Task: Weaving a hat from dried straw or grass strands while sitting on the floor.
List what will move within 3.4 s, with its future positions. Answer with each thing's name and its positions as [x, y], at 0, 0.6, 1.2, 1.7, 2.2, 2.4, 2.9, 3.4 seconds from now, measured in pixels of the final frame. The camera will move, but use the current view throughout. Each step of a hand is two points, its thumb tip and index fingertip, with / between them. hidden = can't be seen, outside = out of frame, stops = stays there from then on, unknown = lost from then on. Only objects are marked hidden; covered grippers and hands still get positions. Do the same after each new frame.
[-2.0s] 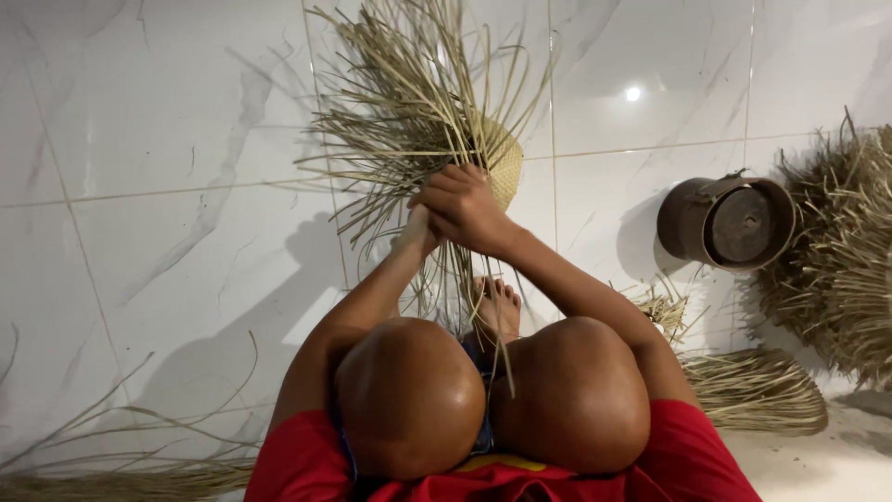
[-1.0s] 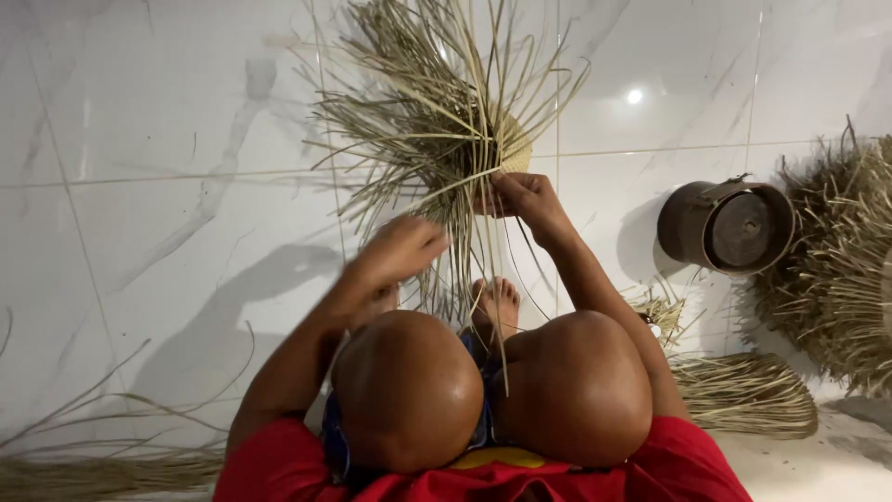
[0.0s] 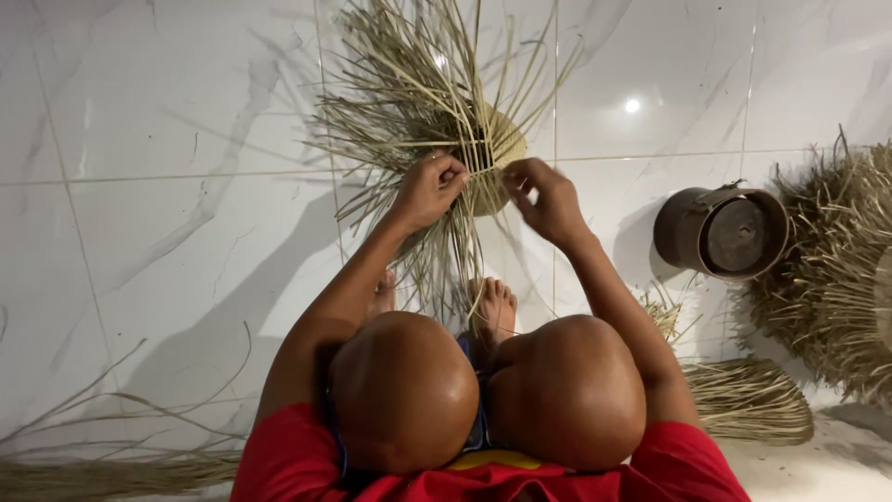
left hand: [465, 179]/[464, 177] [456, 173]/[458, 171] [460, 169]/[461, 166] [456, 163]/[459, 163] [457, 161]/[462, 157] [461, 164]/[469, 156] [467, 168]/[469, 163] [465, 168]/[471, 168]
right hand: [506, 186]/[503, 176] [468, 168]/[485, 165] [466, 159]/[478, 160] [471, 166]/[473, 147] [482, 170]/[484, 176] [471, 153]/[483, 158] [475, 161]/[481, 164] [480, 172]/[482, 174]

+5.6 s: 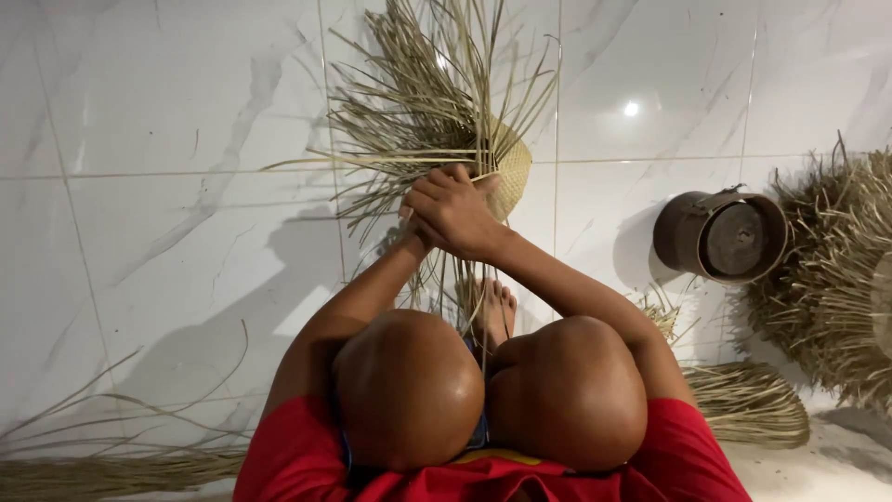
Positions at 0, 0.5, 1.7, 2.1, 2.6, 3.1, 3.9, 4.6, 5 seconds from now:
partly woven straw hat with loose strands: [472, 152] [470, 146] [498, 131] [497, 131] [495, 135] [482, 143] [475, 144] stops
left hand: [458, 180]/[451, 184] [496, 157]/[494, 161] [485, 173]/[473, 175] [482, 172]/[472, 175] [477, 176]/[478, 170] [480, 176]/[479, 171] [479, 168]/[479, 168] [481, 168]/[481, 161] [480, 164]/[482, 158]
right hand: [414, 215]/[411, 214] [507, 165]/[497, 202] [506, 176]/[502, 188] [507, 183]/[502, 194] [509, 184]/[501, 193] [495, 183]/[496, 180] [491, 182]/[492, 184] [492, 165]/[500, 159] [486, 180]/[498, 183]

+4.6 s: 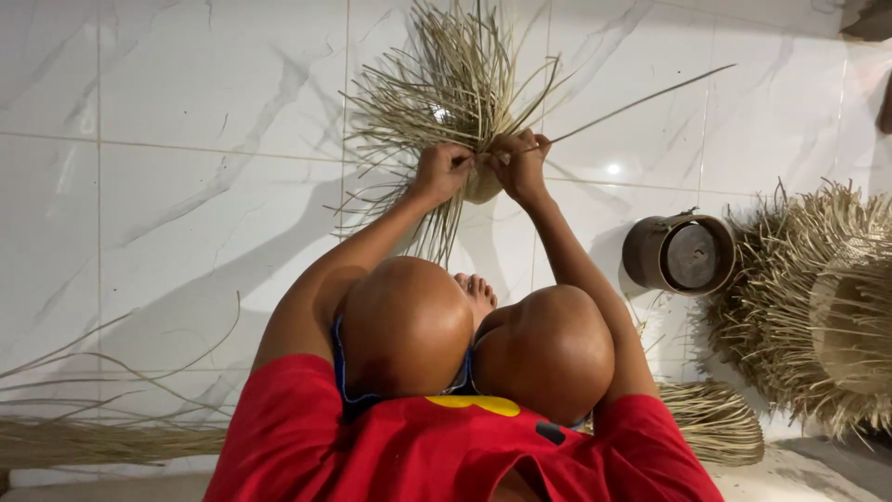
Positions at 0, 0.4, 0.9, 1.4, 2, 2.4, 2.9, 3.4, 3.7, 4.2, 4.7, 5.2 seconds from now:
partly woven straw hat with loose strands: [466, 135] [468, 135] [467, 137] [470, 141] [468, 141] [469, 141] [473, 148] [473, 148] [473, 149] [475, 147] [478, 146] [493, 150]
left hand: [472, 161]/[472, 156] [471, 160]/[473, 157] [471, 159]/[475, 158] [476, 165]/[480, 163] [476, 161]/[479, 161] [479, 163]/[481, 166] [481, 172]/[482, 179] [481, 170]/[479, 178] [488, 174]/[488, 176] [485, 170]/[485, 171] [490, 174]/[488, 176] [489, 187]/[484, 189]
right hand: [482, 160]/[490, 155] [476, 168]/[486, 173] [487, 169]/[494, 168] [486, 167]/[496, 164] [485, 163]/[494, 158] [486, 163]/[495, 161] [492, 175]/[496, 170] [494, 185]/[492, 183] [497, 176]/[501, 171] [494, 174]/[499, 169] [499, 172]/[501, 168] [445, 202]/[444, 189]

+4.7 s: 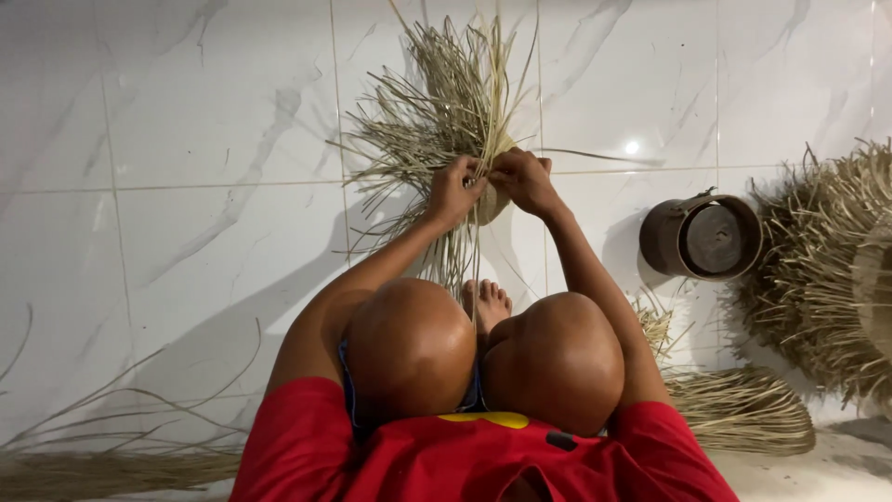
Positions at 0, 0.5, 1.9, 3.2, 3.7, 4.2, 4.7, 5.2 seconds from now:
left hand: [481, 179]/[479, 181] [483, 192]/[478, 194] [491, 189]/[489, 187] [455, 177]/[462, 176] [455, 180]/[460, 178] [460, 176]/[454, 174] [465, 173]/[467, 169] [470, 175]/[470, 171]
right hand: [488, 178]/[490, 173] [433, 215]/[431, 203] [493, 189]/[491, 207] [469, 171]/[475, 171] [465, 180]/[469, 184] [465, 169]/[472, 166] [470, 168]/[480, 165] [473, 175]/[479, 178]

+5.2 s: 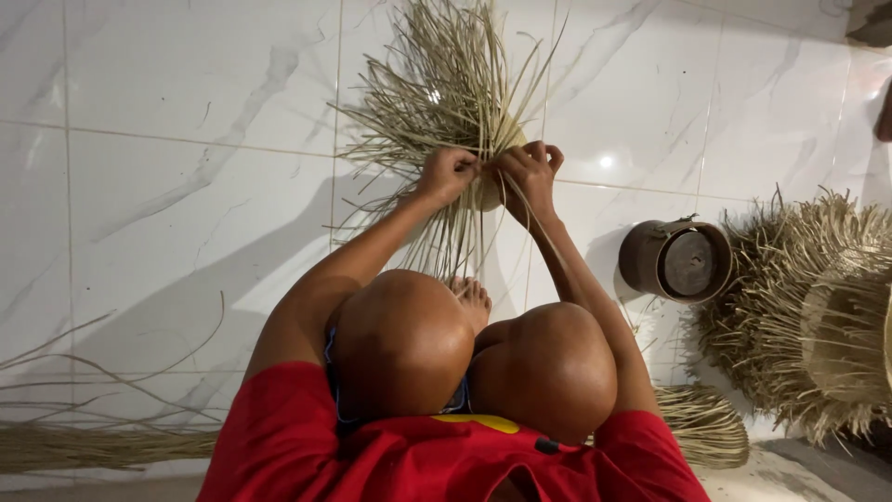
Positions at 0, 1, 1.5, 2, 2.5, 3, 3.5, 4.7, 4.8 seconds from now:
left hand: [481, 166]/[480, 162] [484, 165]/[486, 166] [490, 168]/[490, 169] [487, 167]/[485, 176] [493, 162]/[487, 165] [495, 174]/[493, 170] [493, 164]/[492, 166] [483, 171]/[463, 166] [474, 173]/[457, 179]
right hand: [486, 167]/[491, 171] [494, 176]/[500, 171] [494, 164]/[503, 157] [503, 193]/[502, 198] [501, 209]/[489, 222] [478, 161]/[473, 160] [447, 171]/[453, 163] [483, 183]/[480, 197] [483, 185]/[479, 198]

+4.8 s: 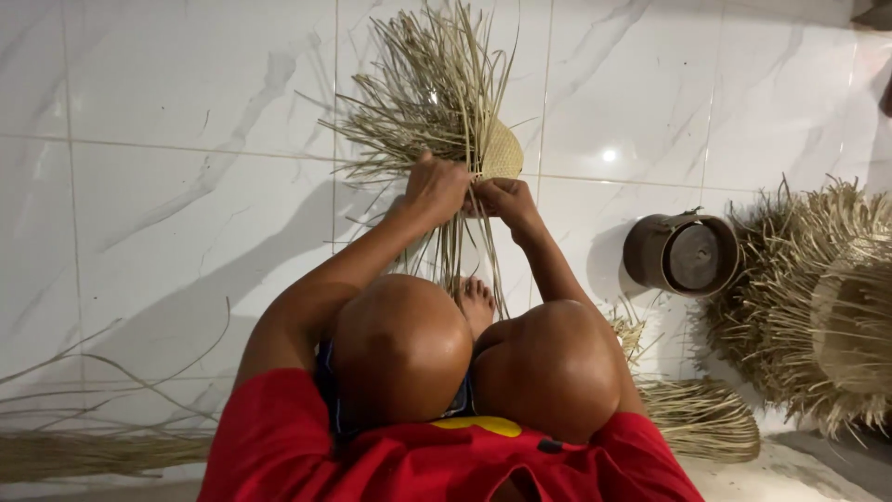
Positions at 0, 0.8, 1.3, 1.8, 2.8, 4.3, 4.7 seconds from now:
left hand: [467, 170]/[451, 176] [458, 180]/[460, 177] [458, 173]/[462, 171] [460, 172]/[462, 171] [459, 173]/[465, 168] [471, 177]/[472, 171] [472, 178]/[472, 176]
right hand: [477, 182]/[474, 195] [483, 180]/[479, 187] [466, 169]/[474, 166] [471, 170]/[479, 171] [470, 180]/[476, 178] [479, 175]/[487, 169] [481, 179]/[482, 173]

